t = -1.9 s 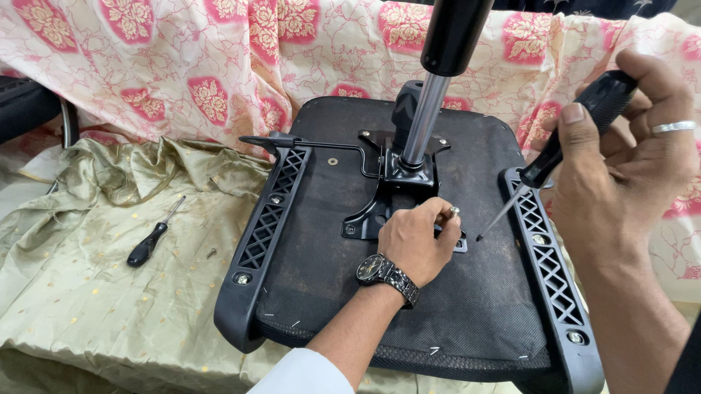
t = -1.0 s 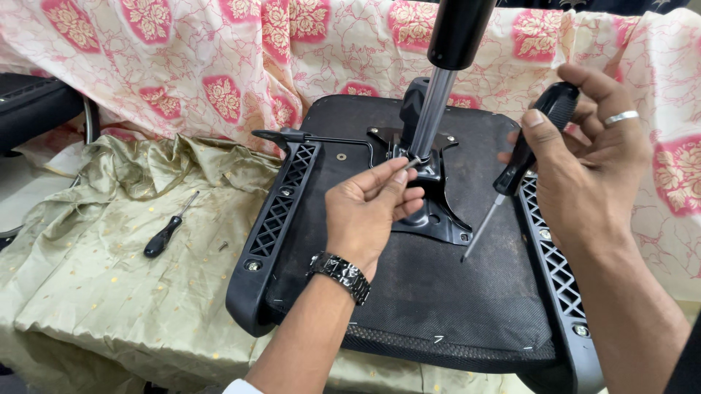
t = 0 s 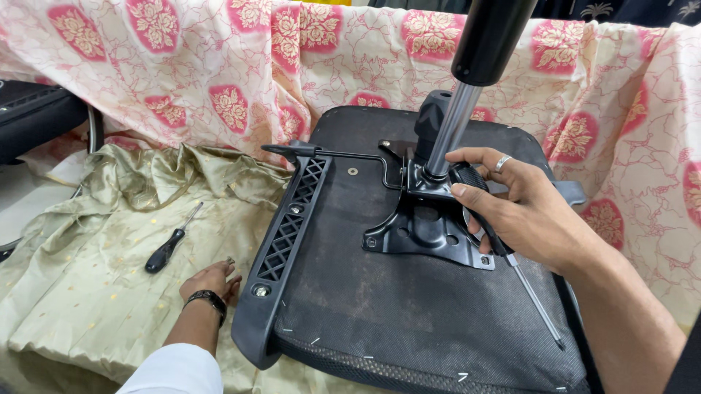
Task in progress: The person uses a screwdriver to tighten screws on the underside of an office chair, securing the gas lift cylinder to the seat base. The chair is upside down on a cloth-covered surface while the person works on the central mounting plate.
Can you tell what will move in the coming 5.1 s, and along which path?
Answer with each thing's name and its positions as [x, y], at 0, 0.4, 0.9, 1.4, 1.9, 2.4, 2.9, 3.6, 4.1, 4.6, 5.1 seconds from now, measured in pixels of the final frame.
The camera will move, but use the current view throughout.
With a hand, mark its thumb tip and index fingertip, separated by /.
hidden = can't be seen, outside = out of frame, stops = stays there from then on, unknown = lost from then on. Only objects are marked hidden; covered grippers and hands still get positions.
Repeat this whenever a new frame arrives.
black-handled screwdriver: [501, 243] [496, 238] [499, 171] [542, 220] [544, 184] [536, 98] [515, 89] [510, 92] [508, 93] [503, 92] [502, 93]
left hand: [226, 263]/[228, 261] [222, 255]/[225, 252] [330, 201]/[331, 191] [396, 222]/[391, 204] [465, 236]/[461, 215] [438, 127]/[437, 125] [482, 126]/[471, 110] [505, 116]/[498, 110] [497, 119]/[492, 111] [444, 68]/[435, 87] [471, 162]/[450, 148]
right hand: [458, 192]/[450, 162] [455, 182]/[454, 160] [501, 121]/[549, 86] [540, 163]/[566, 139] [558, 126]/[598, 106] [533, 55]/[588, 25] [509, 56]/[553, 23] [502, 63]/[545, 30] [499, 63]/[538, 29] [503, 60]/[528, 29] [501, 60]/[519, 33]

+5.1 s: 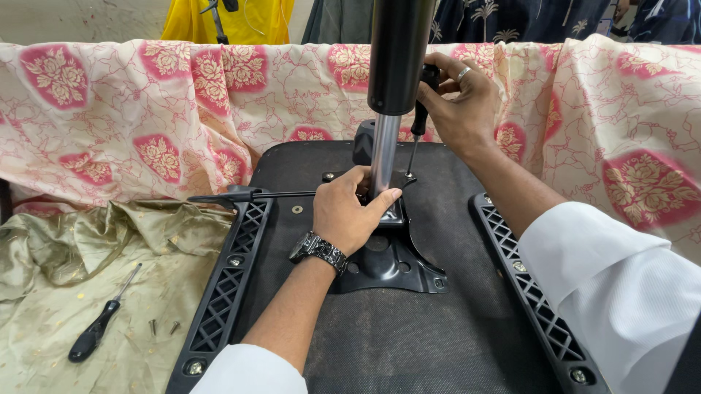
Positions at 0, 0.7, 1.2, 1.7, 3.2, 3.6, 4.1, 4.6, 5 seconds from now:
right hand: [413, 86]/[425, 60] [426, 83]/[434, 58] [422, 80]/[434, 56] [438, 76]/[445, 58] [439, 84]/[444, 66] [439, 85]/[448, 65] [449, 76]/[449, 53] [440, 80]/[451, 56] [446, 84]/[451, 56]

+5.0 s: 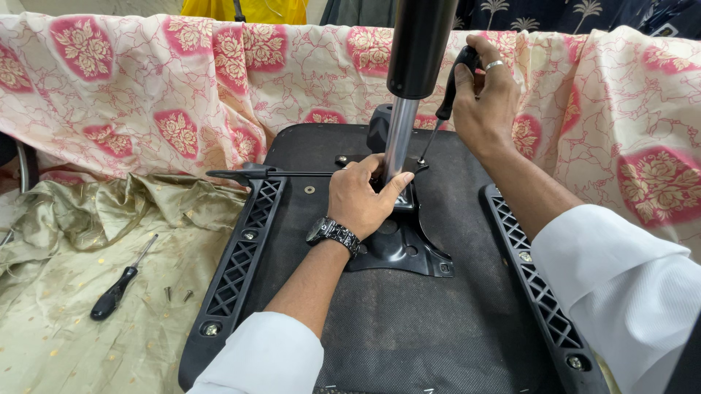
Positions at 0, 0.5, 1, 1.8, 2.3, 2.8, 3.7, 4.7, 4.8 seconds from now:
right hand: [464, 71]/[471, 43] [443, 62]/[459, 40] [451, 62]/[452, 37] [450, 61]/[458, 40] [441, 65]/[456, 47] [450, 56]/[454, 33] [437, 55]/[447, 42] [440, 60]/[445, 42] [446, 54]/[445, 35]

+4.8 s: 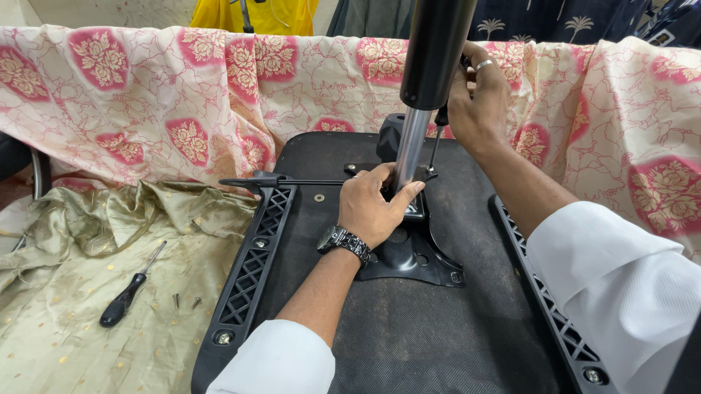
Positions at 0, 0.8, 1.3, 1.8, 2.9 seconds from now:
right hand: [455, 61]/[454, 43] [441, 67]/[455, 45] [464, 62]/[457, 46] [452, 62]/[462, 43] [460, 57]/[462, 41]

